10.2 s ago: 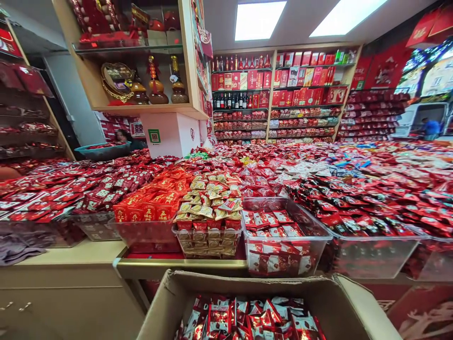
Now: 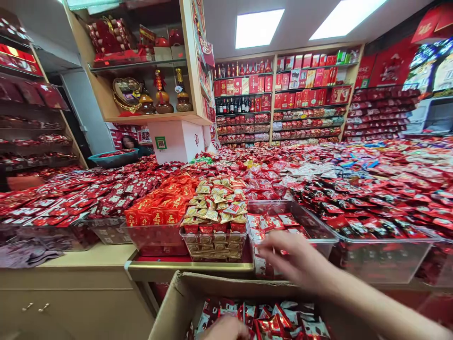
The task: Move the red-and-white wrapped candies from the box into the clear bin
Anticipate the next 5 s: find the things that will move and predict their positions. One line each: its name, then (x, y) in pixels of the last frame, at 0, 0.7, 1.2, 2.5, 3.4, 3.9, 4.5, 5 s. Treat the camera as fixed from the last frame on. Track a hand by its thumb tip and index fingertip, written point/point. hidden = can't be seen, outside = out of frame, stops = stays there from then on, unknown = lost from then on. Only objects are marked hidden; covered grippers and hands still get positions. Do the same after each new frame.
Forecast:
red-and-white wrapped candy: hidden (261, 300) (263, 313) hidden hidden hidden hidden hidden
red-and-white wrapped candy: hidden hidden hidden hidden (270, 334) (271, 322) (265, 324) (255, 311)
left hand: (256, 332)/outside (255, 299)/(264, 308) (258, 299)/(271, 319) outside (265, 311)/(269, 307) (264, 305)/(274, 316) (259, 307)/(259, 318) (260, 311)/(254, 296)
right hand: (261, 255)/(257, 257) (272, 313)/(272, 323) (270, 310)/(273, 320) outside (274, 309)/(280, 324) (274, 299)/(280, 316) (267, 305)/(278, 321) outside

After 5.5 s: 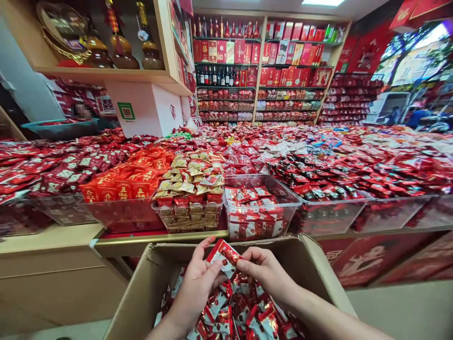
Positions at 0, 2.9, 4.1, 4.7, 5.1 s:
red-and-white wrapped candy: hidden hidden (215, 264) (221, 252) (223, 268)

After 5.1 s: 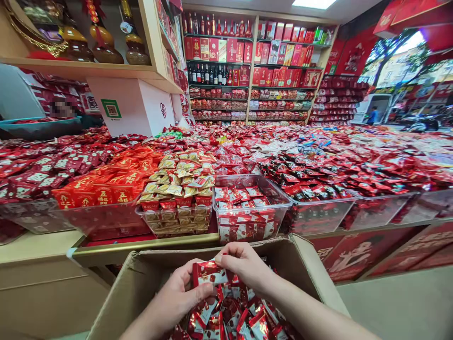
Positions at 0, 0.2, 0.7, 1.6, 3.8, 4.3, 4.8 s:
left hand: (213, 286)/(216, 277) (187, 329)/(191, 324) (196, 292)/(196, 294) (214, 296)/(214, 258) unknown
right hand: (218, 260)/(218, 267) (250, 292)/(248, 297) (241, 311)/(242, 296) (219, 267)/(222, 271) unknown

